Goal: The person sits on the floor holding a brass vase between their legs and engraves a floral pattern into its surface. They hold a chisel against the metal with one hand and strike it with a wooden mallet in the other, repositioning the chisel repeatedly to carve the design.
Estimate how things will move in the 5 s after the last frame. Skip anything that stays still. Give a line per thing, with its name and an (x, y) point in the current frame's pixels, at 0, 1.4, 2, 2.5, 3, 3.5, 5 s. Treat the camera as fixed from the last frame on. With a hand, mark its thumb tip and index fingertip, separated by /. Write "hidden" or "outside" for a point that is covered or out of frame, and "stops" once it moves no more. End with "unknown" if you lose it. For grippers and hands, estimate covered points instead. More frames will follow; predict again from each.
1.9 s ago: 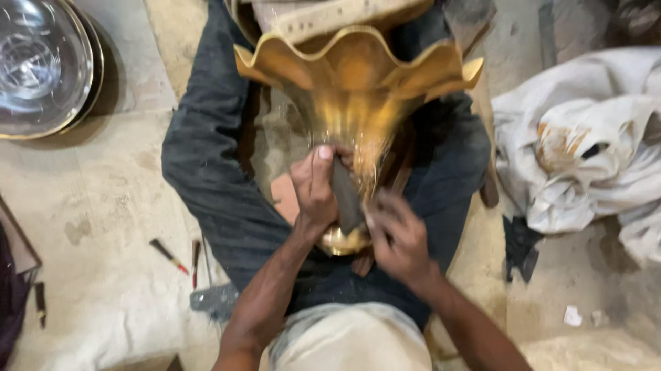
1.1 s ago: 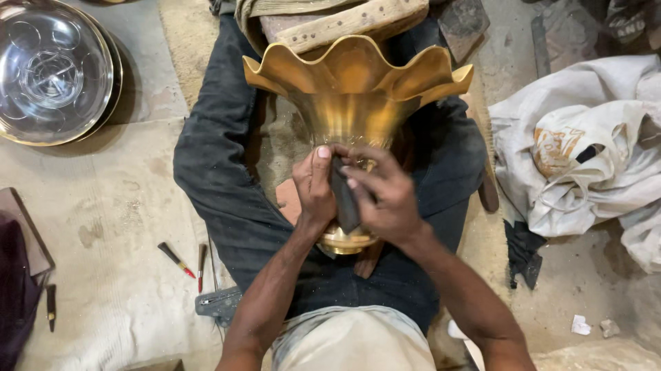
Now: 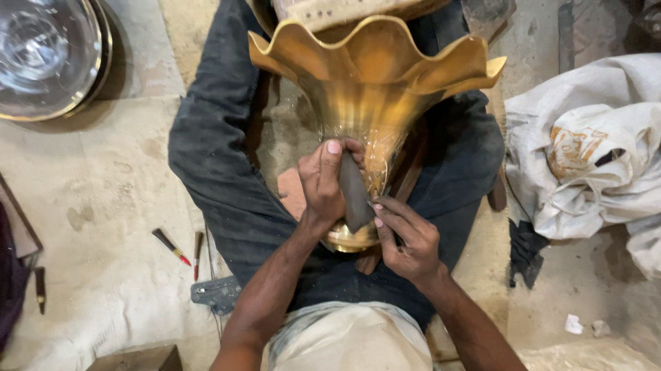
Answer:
gray sharpening stone: (354, 193) (350, 208) (359, 206) (358, 202) (355, 201) (354, 199) (352, 196)
small metal chisel: (388, 214) (389, 225) (390, 224) (384, 194) (380, 192) (387, 214) (377, 188)
left hand: (330, 142)/(359, 148) (331, 155)/(357, 159) (338, 154)/(364, 157) (338, 152)/(364, 157) (336, 149)/(361, 153) stops
right hand: (376, 213)/(375, 206) (373, 220)/(371, 213) (379, 216)/(375, 205) (372, 207)/(370, 195) (370, 205)/(367, 190) (372, 204)/(370, 192) (366, 201)/(364, 185)

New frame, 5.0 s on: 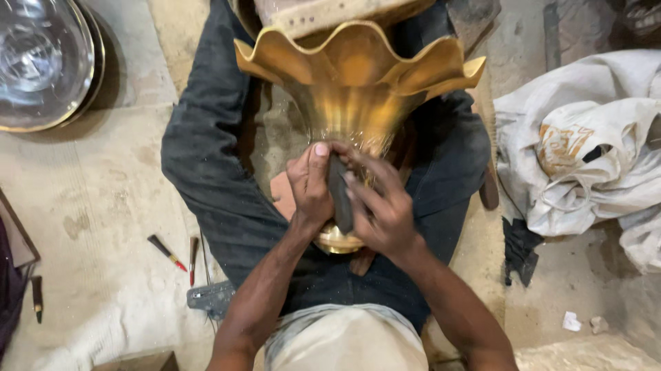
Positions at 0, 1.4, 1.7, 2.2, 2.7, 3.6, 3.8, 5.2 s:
gray sharpening stone: (340, 194) (365, 205) (465, 206) (460, 236) stops
small metal chisel: (364, 185) (394, 221) (479, 239) (496, 236) (341, 237) (291, 148) (285, 142) (347, 145)
wooden mallet stick: (362, 261) (362, 261) (362, 261) (362, 261) (362, 261) (431, 222) (462, 214) (400, 93)
left hand: (320, 146)/(346, 151) (341, 156)/(372, 155) (373, 173)/(387, 147) (293, 200)/(303, 175) (324, 245)/(343, 230) (304, 170)/(299, 136) (298, 163)/(292, 128) (348, 159)/(351, 137)
right hand: (353, 198)/(350, 183) (352, 247)/(376, 209) (445, 232)/(463, 229) (480, 223)/(527, 202) (403, 247)/(402, 227) (459, 241)/(453, 228) (522, 230)/(516, 218) (424, 135)/(445, 113)

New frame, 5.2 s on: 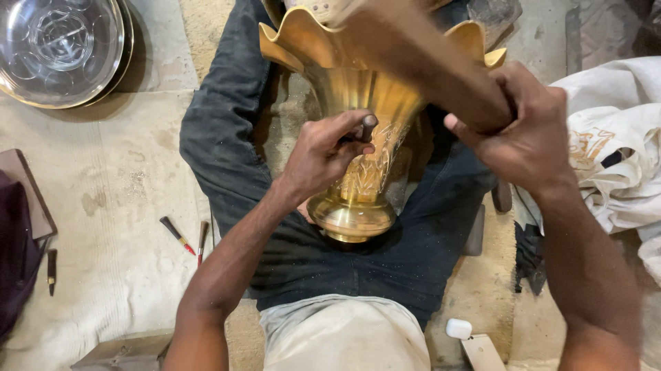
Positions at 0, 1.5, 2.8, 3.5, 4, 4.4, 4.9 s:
small metal chisel: (368, 129) (381, 136) (387, 133) (383, 132) (385, 131) (383, 137) (387, 129)
wooden mallet stick: (429, 62) (417, 101) (446, 85) (431, 107) (434, 105) (428, 114) (437, 104)
left hand: (368, 144)/(372, 120) (381, 153)/(384, 127) (383, 148)/(392, 121) (382, 149)/(389, 118) (381, 147)/(389, 123) (384, 148)/(389, 125) (386, 147)/(392, 118)
right hand: (447, 118)/(470, 96) (482, 137)/(481, 119) (468, 140)/(474, 128) (476, 130)/(483, 124) (482, 136)/(483, 122) (480, 135)/(489, 127) (489, 136)/(491, 124)

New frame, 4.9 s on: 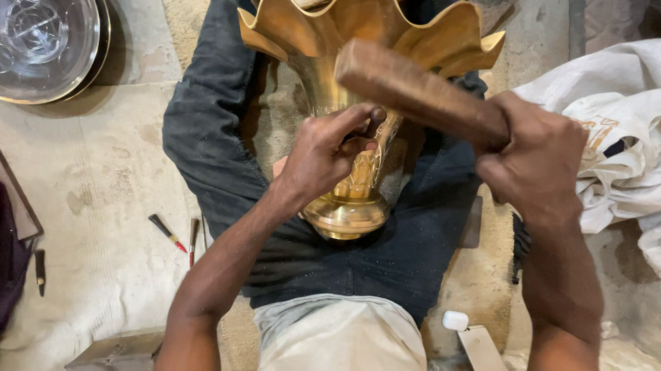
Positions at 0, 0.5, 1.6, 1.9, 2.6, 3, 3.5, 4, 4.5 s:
brass vase with fluted rim: (359, 98) (359, 98) (359, 98) (359, 98) (359, 98) (359, 98) (345, 93) (323, 92) (344, 107)
small metal chisel: (374, 123) (373, 129) (373, 126) (379, 119) (377, 120) (376, 120) (221, 60) (286, 33) (316, 111)
wooden mallet stick: (426, 95) (423, 107) (426, 105) (446, 91) (436, 88) (463, 85) (469, 98) (448, 128) (486, 102)
left hand: (373, 141)/(378, 110) (374, 136)/(378, 116) (369, 134)/(376, 110) (373, 138)/(382, 112) (371, 136)/(380, 112) (370, 136)/(378, 112) (261, 48)/(232, 1) (294, 41)/(298, 0) (340, 129)/(331, 96)
right hand: (482, 128)/(484, 116) (476, 130)/(483, 123) (492, 136)/(492, 126) (487, 145)/(489, 129) (476, 143)/(488, 134) (478, 143)/(486, 138) (416, 175)/(428, 154) (395, 183)/(396, 165) (420, 170)/(456, 142)

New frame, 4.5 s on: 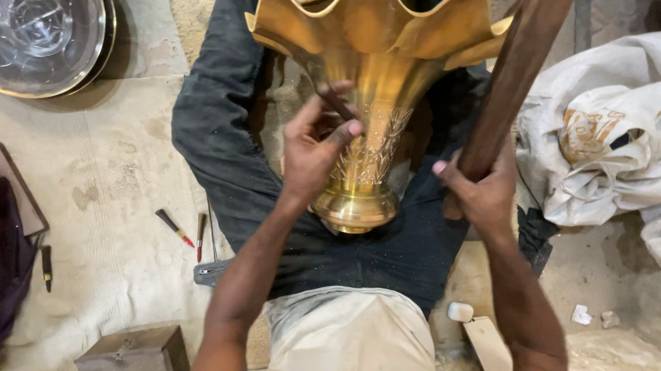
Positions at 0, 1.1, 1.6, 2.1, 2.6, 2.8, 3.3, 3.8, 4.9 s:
small metal chisel: (337, 103) (363, 112) (365, 114) (366, 114) (369, 108) (370, 106) (372, 114) stops
wooden mallet stick: (506, 93) (400, 79) (398, 86) (400, 80) (406, 75) (407, 64) (413, 87) stops
left hand: (360, 121)/(352, 88) (375, 123)/(365, 97) (374, 120)/(367, 91) (370, 122)/(366, 91) (375, 123)/(367, 104) (374, 119)/(369, 102) (375, 126)/(371, 85) (382, 128)/(377, 96) (377, 126)/(375, 100)
right hand: (438, 161)/(474, 133) (494, 94)/(486, 55) (493, 95)/(497, 79) (504, 105)/(500, 77) (489, 113)/(491, 82) (487, 114)/(487, 82) (496, 101)/(499, 87) (494, 101)/(495, 79) (492, 107)/(488, 93)

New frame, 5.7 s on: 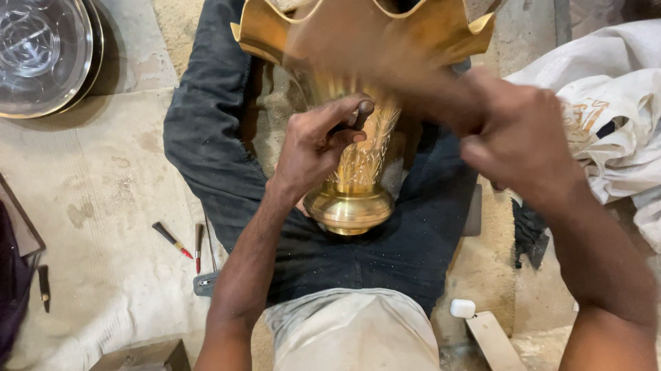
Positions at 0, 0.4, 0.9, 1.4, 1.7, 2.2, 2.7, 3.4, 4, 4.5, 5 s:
small metal chisel: (362, 114) (339, 120) (339, 128) (337, 123) (337, 120) (340, 126) stops
wooden mallet stick: (390, 64) (398, 79) (371, 97) (364, 88) (356, 73) (378, 95) (371, 94) (371, 61) (379, 99) (411, 55) (446, 58)
left hand: (362, 134)/(359, 117) (351, 131)/(341, 109) (348, 132)/(335, 99) (344, 133)/(337, 103) (342, 131)/(341, 115) (342, 131)/(341, 104) (352, 137)/(343, 101) (349, 141)/(346, 113) (351, 138)/(347, 108) (350, 140)/(343, 112) (347, 140)/(342, 112)
right hand: (462, 119)/(464, 97) (471, 93)/(468, 67) (457, 92)/(449, 75) (452, 93)/(453, 75) (448, 102)/(443, 77) (470, 93)/(460, 75) (455, 98)/(459, 86) (448, 112)/(448, 84) (451, 104)/(457, 87) (450, 111)/(460, 86) (452, 106)/(449, 83)

